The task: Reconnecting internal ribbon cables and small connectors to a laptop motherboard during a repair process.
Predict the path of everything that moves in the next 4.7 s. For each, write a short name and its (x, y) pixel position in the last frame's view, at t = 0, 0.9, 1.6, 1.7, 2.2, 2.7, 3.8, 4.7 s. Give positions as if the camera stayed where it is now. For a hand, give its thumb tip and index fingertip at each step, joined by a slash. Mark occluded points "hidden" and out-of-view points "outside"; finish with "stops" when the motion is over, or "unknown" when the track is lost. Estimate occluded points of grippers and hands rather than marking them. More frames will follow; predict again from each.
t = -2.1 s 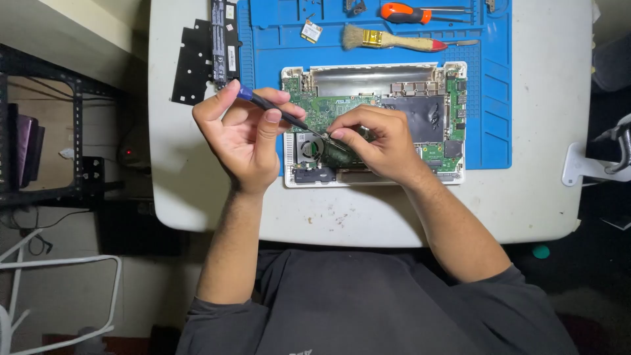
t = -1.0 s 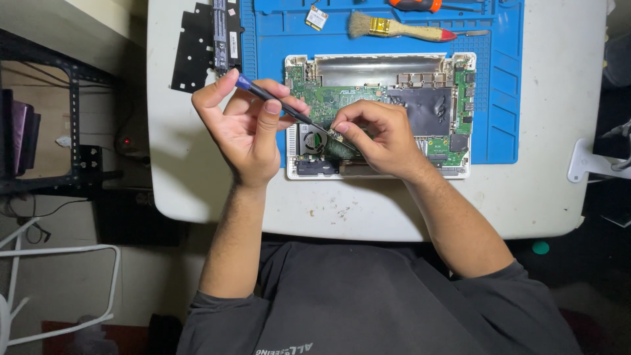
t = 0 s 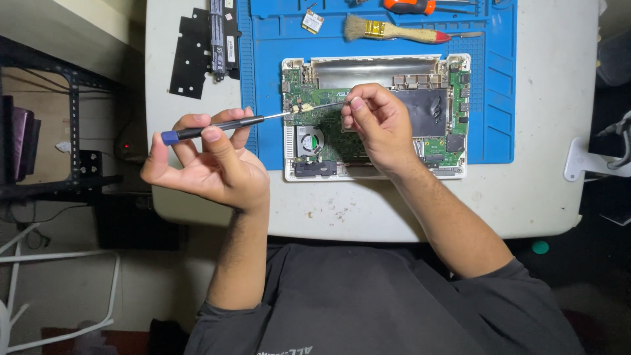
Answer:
blue-capped precision screwdriver with taped extension: (252, 119) (244, 124) (259, 136) (266, 137) (277, 134) (280, 136) hidden hidden
left hand: (206, 129)/(154, 139) (190, 129)/(146, 136) (259, 131)/(226, 119) (267, 129)/(238, 117) (281, 127)/(258, 113) (283, 129)/(262, 117) (302, 154)/(299, 146) (300, 157)/(301, 152)
right hand: (356, 99)/(348, 97) (370, 90)/(335, 98) (300, 151)/(290, 142) (297, 152)/(291, 142) (296, 154)/(298, 144) (297, 155)/(300, 144) (286, 166)/(296, 147) (291, 163)/(293, 155)

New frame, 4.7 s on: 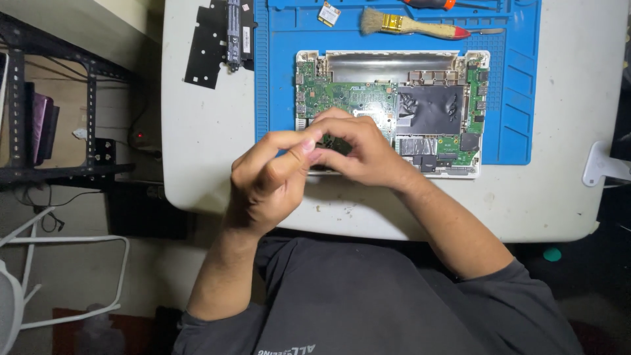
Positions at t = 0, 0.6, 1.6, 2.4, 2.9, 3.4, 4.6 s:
blue-capped precision screwdriver with taped extension: hidden hidden (213, 122) (267, 111) stops
left hand: (314, 150)/(317, 145) (308, 148)/(293, 139) (204, 128)/(184, 157) (329, 153)/(316, 149) (334, 149)/(329, 152) (336, 144)/(331, 144) (324, 155)/(329, 151)
right hand: (304, 157)/(307, 150) (321, 126)/(315, 105) (328, 124)/(321, 113) (343, 172)/(342, 155) (348, 170)/(351, 155) (341, 158)/(340, 154) (339, 161)/(339, 154)

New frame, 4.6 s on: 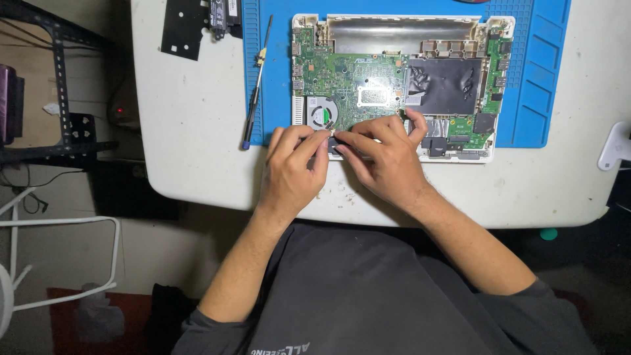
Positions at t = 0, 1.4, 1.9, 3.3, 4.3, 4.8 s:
left hand: (323, 139)/(329, 135) (320, 135)/(328, 131) (332, 124)/(328, 124) (326, 136)/(329, 132) (305, 141)/(309, 130) (305, 144)/(314, 137)
right hand: (340, 146)/(339, 137) (339, 152)/(340, 135) (337, 153)/(339, 132) (332, 154)/(335, 134) (330, 150)/(334, 133) (328, 138)/(328, 138)

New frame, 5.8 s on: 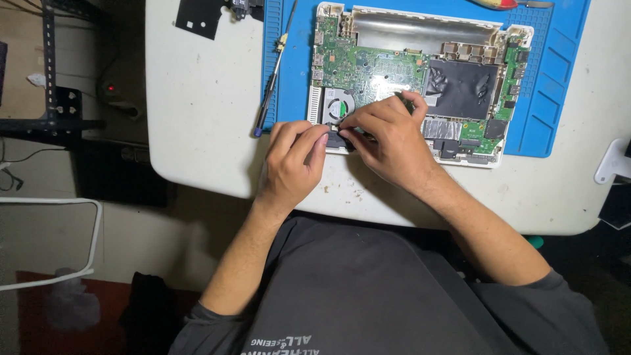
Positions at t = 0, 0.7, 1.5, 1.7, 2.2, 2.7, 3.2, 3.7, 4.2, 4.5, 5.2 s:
left hand: (324, 134)/(328, 129) (328, 135)/(327, 129) (325, 137)/(323, 126) (320, 126)/(316, 109) (334, 124)/(354, 124) (327, 123)/(343, 135) (335, 122)/(336, 132) (336, 122)/(341, 130) (319, 124)/(323, 113) (397, 137)/(410, 133) (403, 141)/(424, 136)
right hand: (345, 131)/(344, 127) (345, 127)/(348, 123) (342, 153)/(357, 112) (381, 164)/(405, 113) (388, 165)/(395, 139) (371, 164)/(375, 141) (373, 166)/(376, 141) (372, 167)/(375, 143) (425, 153)/(436, 122) (433, 142)/(440, 120) (437, 147)/(440, 128)

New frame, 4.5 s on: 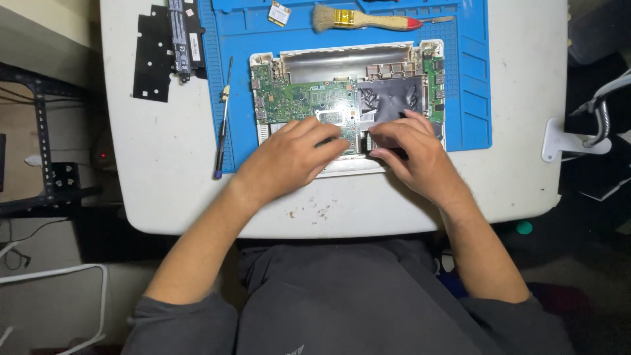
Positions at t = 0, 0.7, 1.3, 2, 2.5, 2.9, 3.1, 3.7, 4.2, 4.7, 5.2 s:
left hand: (334, 154)/(344, 148) (346, 156)/(363, 148) (332, 161)/(336, 152) (332, 164)/(334, 152) (338, 163)/(341, 151) (349, 157)/(353, 141) (349, 156)/(352, 139) (351, 156)/(353, 140) (353, 156)/(356, 143) (352, 154)/(355, 144) (350, 152)/(363, 141)
right hand: (370, 152)/(369, 131) (374, 156)/(370, 139) (370, 152)/(364, 144) (370, 151)/(364, 146) (365, 151)/(362, 145) (373, 162)/(379, 130) (380, 175)/(397, 130) (357, 196)/(376, 144) (349, 203)/(364, 145) (347, 206)/(364, 148) (353, 194)/(378, 141)

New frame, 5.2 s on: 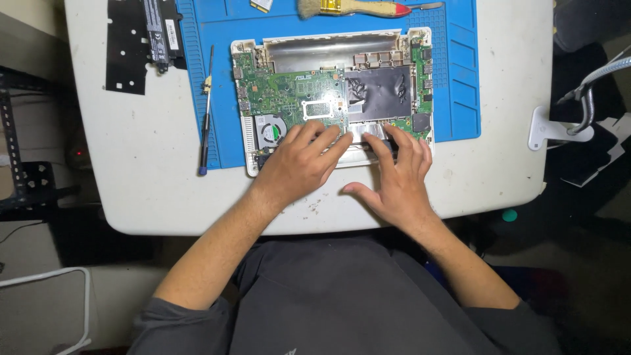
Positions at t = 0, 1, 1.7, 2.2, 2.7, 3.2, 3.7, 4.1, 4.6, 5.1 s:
black plastic insulating sheet with cutouts: (127, 46) (127, 46) (126, 39) (107, 38) (139, 78) (289, 112) (299, 107) (295, 109) stops
left hand: (338, 147)/(351, 135) (196, 122)/(197, 115) (145, 78)/(96, 61) (108, 72)/(82, 63) (153, 112)/(81, 70) (261, 121)/(242, 76) (269, 116)/(275, 75) (266, 104)/(263, 72) (257, 92)/(257, 78) (250, 91)/(246, 71)
right hand: (342, 190)/(366, 135) (338, 176)/(344, 140) (335, 176)/(347, 142) (349, 167)/(361, 136) (363, 149)/(375, 118) (348, 126)/(345, 90) (328, 136)/(326, 100) (317, 137)/(307, 93) (325, 139)/(313, 94) (324, 130)/(311, 92)

